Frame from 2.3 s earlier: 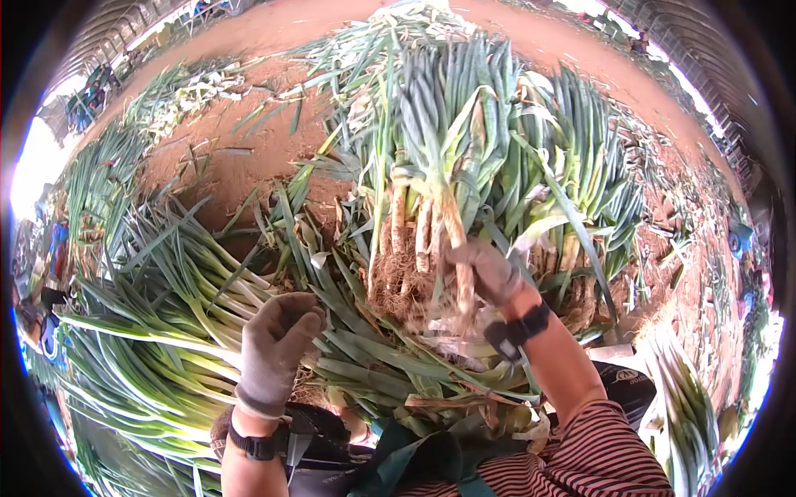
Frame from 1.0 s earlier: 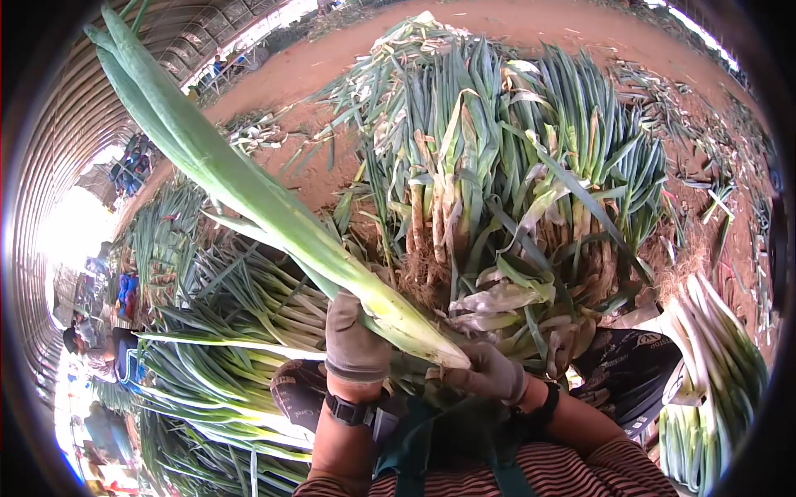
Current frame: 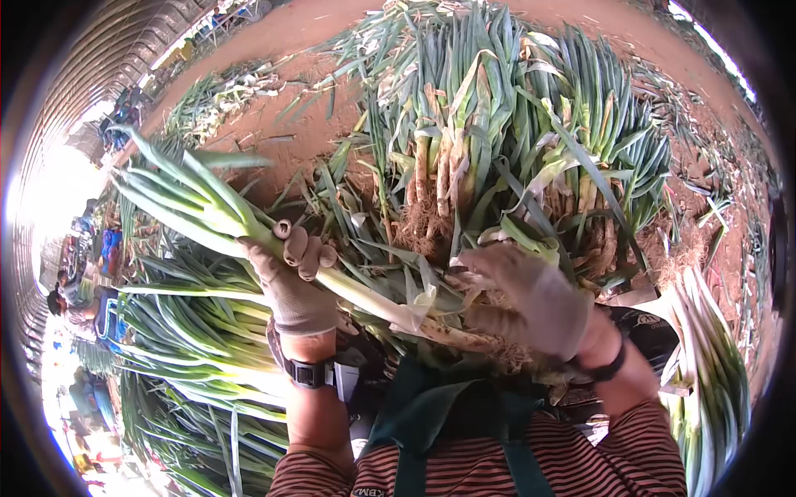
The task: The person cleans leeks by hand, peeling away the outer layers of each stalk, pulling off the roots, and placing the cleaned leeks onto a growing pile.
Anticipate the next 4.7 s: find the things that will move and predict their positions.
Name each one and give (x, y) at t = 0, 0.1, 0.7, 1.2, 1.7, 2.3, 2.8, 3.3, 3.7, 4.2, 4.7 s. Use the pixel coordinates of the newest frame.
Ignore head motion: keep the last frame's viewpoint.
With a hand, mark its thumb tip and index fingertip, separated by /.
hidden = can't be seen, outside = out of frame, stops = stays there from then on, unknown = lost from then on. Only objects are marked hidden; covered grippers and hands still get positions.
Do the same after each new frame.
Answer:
leek with green leaves and roots: (298, 255) (291, 262) (275, 297) (281, 301) (180, 341) hidden hidden hidden hidden hidden hidden
thick leek with a bent leaf: hidden hidden hidden hidden hidden hidden (434, 128) (419, 140) (368, 183) (367, 200) (338, 218)
left hand: (242, 240)/(284, 233) (234, 247)/(276, 237) (235, 273)/(253, 266) (225, 277)/(247, 270) (138, 319)/(154, 311) (323, 215)/(333, 209) (332, 220)/(344, 223) (357, 191)/(392, 211) (343, 197)/(374, 190) (411, 267)/(421, 233) (474, 322)/(472, 309)
right hand: (460, 325)/(462, 255) (438, 340)/(426, 263) (412, 322)/(417, 371) (574, 371)/(566, 383) (468, 301)/(472, 272) (399, 194)/(414, 177) (438, 164)/(443, 163) (452, 242)/(460, 219) (457, 311)/(463, 297) (466, 336)/(459, 319) (466, 341)/(469, 324)

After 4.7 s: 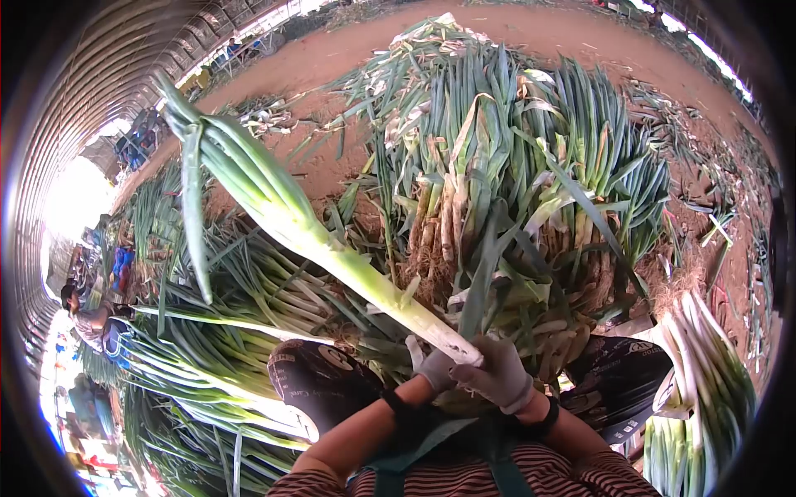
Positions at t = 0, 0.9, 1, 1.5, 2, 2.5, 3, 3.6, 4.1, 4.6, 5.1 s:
thick leek with a bent leaf: (342, 261) (365, 204) (355, 219) (353, 226) (348, 235) (338, 245) (363, 255) (345, 248) (372, 211) (372, 249) (375, 229)
left hand: (469, 357)/(467, 345) (418, 321)/(427, 328) (383, 286)/(410, 298) (454, 344)/(458, 342) (338, 243)/(367, 249) (333, 268)/(352, 260) (409, 303)/(419, 309) (344, 265)/(352, 263) (466, 407)/(476, 393) (366, 260)/(377, 260) (434, 341)/(433, 335)
right hand: (452, 373)/(457, 359) (482, 349)/(493, 330) (482, 342)/(497, 324) (488, 329)/(510, 314) (480, 339)/(493, 322) (470, 351)/(477, 333) (467, 377)/(458, 361) (478, 350)/(487, 331) (490, 336)/(505, 318) (512, 328)/(518, 322) (500, 333)/(516, 324)

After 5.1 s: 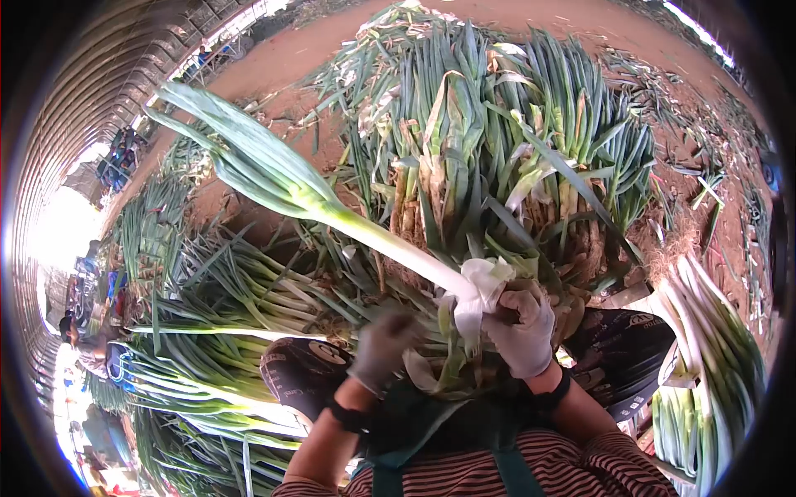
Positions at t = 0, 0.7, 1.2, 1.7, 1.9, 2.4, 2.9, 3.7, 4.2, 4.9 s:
thick leek with a bent leaf: (342, 220) (266, 293) (265, 302) (263, 331) (273, 329) (240, 348) (230, 494) hidden hidden hidden
left hand: (418, 329)/(417, 323) (245, 267)/(258, 274) (237, 282)/(252, 277) (239, 307)/(250, 305) (247, 300)/(259, 305) (194, 334)/(212, 327) (201, 482)/(202, 472) (203, 317)/(202, 301) (285, 256)/(294, 255) (302, 245)/(312, 242)
right hand: (485, 316)/(501, 305) (425, 361)/(417, 354) (356, 346)/(343, 303) (378, 365)/(382, 384) (460, 399)/(467, 409) (475, 339)/(483, 309) (473, 337)/(480, 319) (422, 265)/(432, 255) (422, 226)/(425, 192) (434, 213)/(443, 210)

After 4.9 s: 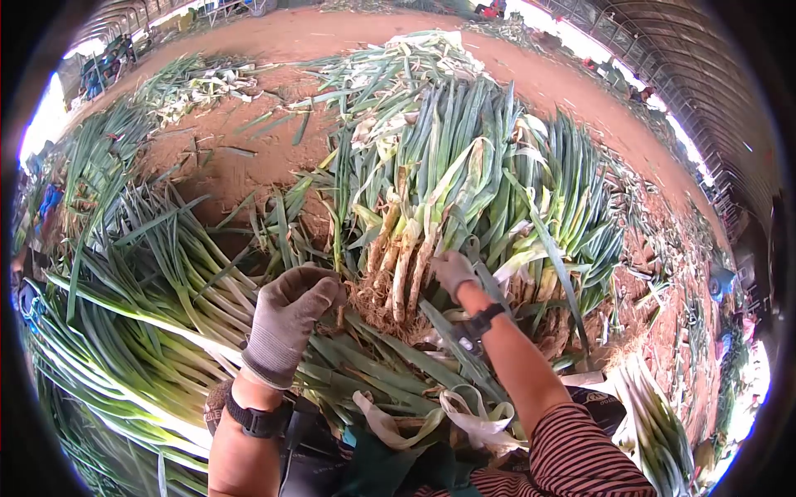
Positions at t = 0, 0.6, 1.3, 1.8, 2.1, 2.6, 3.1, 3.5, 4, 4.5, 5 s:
thin leek with a brown stalk and dry leaf: (432, 226) (430, 212) (203, 273) (281, 259) (292, 258) (325, 269) (376, 288) (446, 240) (664, 236) hidden hidden
left hand: (330, 282)/(335, 278) (341, 265)/(347, 265) (173, 240)/(209, 233) (243, 255)/(289, 218) (267, 254)/(296, 233) (337, 278)/(336, 262) (364, 282)/(360, 268) (361, 274)/(370, 271) (291, 257)/(299, 256) (328, 262)/(334, 259) (327, 258)/(324, 269)
right hand: (428, 264)/(436, 263) (418, 290)/(430, 284) (423, 341)/(422, 329) (329, 340)/(331, 322) (347, 340)/(352, 317) (382, 354)/(392, 327) (368, 318)/(367, 307) (440, 263)/(444, 271) (670, 258)/(662, 252) (568, 285)/(562, 289) (541, 275)/(535, 270)

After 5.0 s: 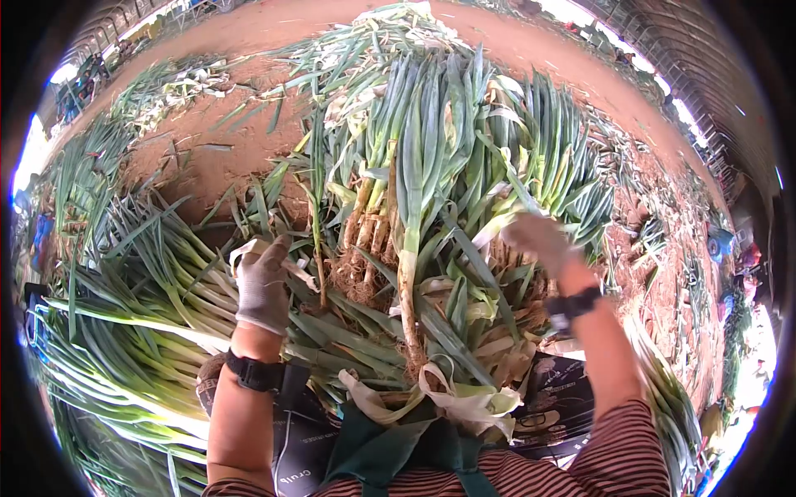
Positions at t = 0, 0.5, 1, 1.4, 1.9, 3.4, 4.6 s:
long leek with a pale stalk: (409, 246) (414, 245) (279, 208) (272, 206) (228, 186) (330, 242) (265, 291)
left hand: (285, 238)/(283, 249) (302, 238)/(308, 239) (277, 213)/(287, 215) (312, 292)/(315, 287) (239, 280)/(282, 215) (288, 328)/(311, 323) (267, 304)/(257, 264)
right hand: (517, 236)/(512, 231) (398, 285)/(410, 283) (385, 308)/(400, 282) (392, 367)/(382, 351) (419, 381)/(388, 397) (433, 337)/(443, 321) (311, 308)/(311, 292)

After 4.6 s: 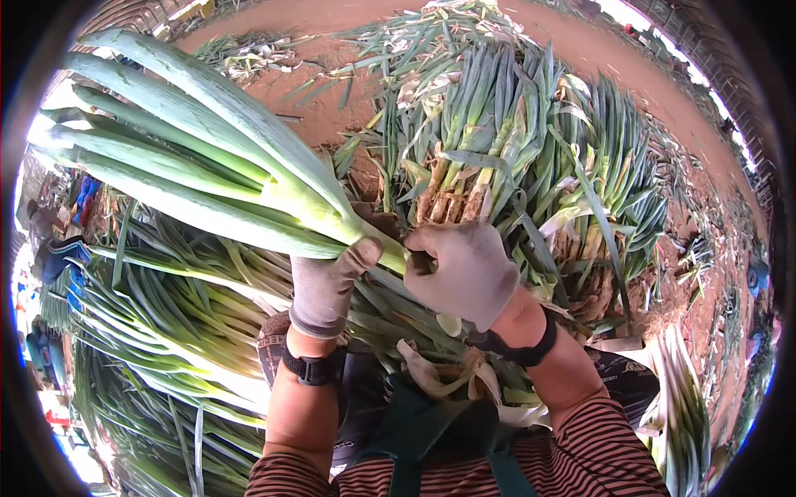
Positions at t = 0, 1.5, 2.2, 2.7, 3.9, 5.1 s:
long leek with a pale stalk: (367, 239) (287, 276) (292, 255) (105, 291) hidden hidden
leek with broad green leaves: hidden (438, 175) (438, 175) (438, 175) (438, 166) (409, 209)
left hand: (380, 244)/(363, 211) (235, 214)/(246, 224) (212, 214)/(225, 224) (63, 287)/(66, 279) (301, 213)/(289, 184) (420, 217)/(420, 207)
right hand: (413, 258)/(413, 244) (421, 386)/(407, 379) (605, 409)/(600, 413) (530, 380)/(533, 350) (413, 203)/(427, 194) (445, 262)/(437, 253)

